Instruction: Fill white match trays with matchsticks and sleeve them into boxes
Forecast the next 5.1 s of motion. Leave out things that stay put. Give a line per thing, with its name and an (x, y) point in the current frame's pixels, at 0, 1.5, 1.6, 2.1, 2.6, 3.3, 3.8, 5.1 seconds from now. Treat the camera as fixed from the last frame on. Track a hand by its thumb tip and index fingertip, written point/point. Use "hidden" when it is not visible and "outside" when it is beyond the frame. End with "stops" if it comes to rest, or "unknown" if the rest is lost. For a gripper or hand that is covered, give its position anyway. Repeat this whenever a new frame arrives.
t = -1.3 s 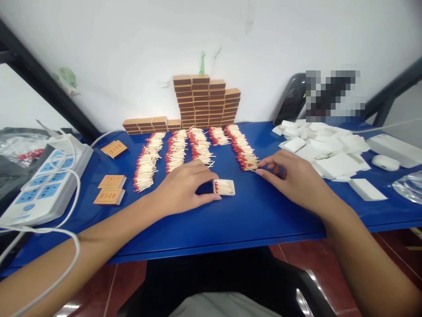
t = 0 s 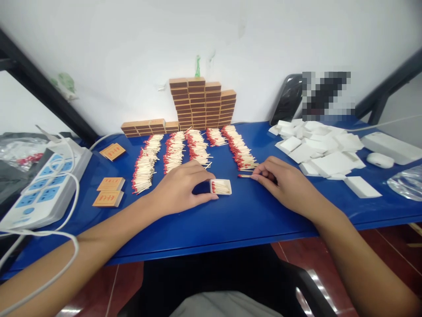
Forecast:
small bunch of red-tipped matchsticks: (245, 175) (224, 185) (222, 185) (221, 187) hidden hidden hidden hidden
right hand: (253, 175)/(255, 179) (233, 184)/(232, 187) (232, 185)/(230, 187) (232, 189)/(230, 192) (246, 175)/(244, 176) (254, 172)/(252, 173) (255, 172)/(248, 168) (263, 172)/(256, 171)

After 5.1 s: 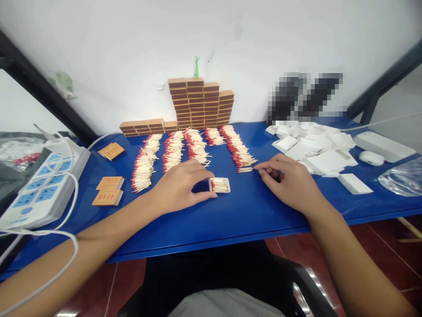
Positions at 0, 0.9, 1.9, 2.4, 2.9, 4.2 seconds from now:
small bunch of red-tipped matchsticks: (245, 170) (243, 172) (220, 181) (219, 183) hidden hidden
right hand: (261, 170)/(254, 169) (249, 171)/(250, 175) (232, 178)/(231, 181) (227, 179)/(226, 181) (239, 171)/(236, 175) (251, 168)/(245, 163)

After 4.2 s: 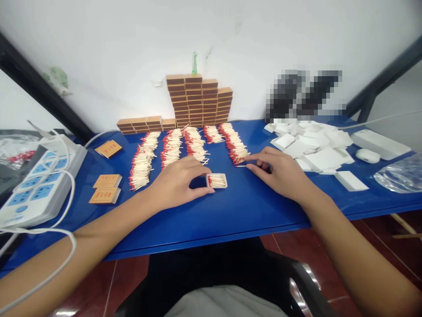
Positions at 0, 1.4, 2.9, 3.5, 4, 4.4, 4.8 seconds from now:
small bunch of red-tipped matchsticks: (242, 165) (244, 171) (242, 173) (219, 181) hidden hidden hidden
right hand: (249, 165)/(244, 161) (251, 169)/(254, 171) (248, 171)/(250, 176) (230, 177)/(230, 182) (248, 161)/(251, 163) (250, 163)/(254, 167) (251, 167)/(249, 164)

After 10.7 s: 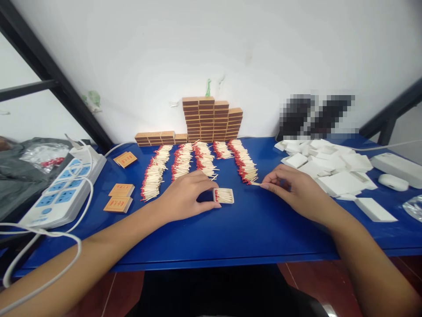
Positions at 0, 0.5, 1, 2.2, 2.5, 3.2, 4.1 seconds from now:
right hand: (262, 182)/(265, 187) (262, 182)/(264, 187) (255, 184)/(259, 190) (256, 181)/(256, 180) (257, 181)/(258, 182) (259, 188)/(264, 191) (258, 185)/(263, 189)

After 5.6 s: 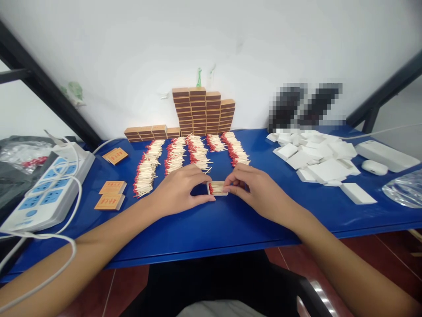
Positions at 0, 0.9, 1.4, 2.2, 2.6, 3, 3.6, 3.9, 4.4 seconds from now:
small bunch of red-tipped matchsticks: hidden hidden hidden (246, 175) (243, 174) (245, 177) (243, 177) (238, 178) (218, 191)
right hand: (226, 187)/(227, 190) (221, 190)/(224, 193) (236, 174)/(239, 176) (252, 174)/(254, 177) (248, 174)/(251, 178) (250, 175)/(248, 175) (248, 175)/(251, 180) (244, 177)/(246, 181) (226, 189)/(226, 191)

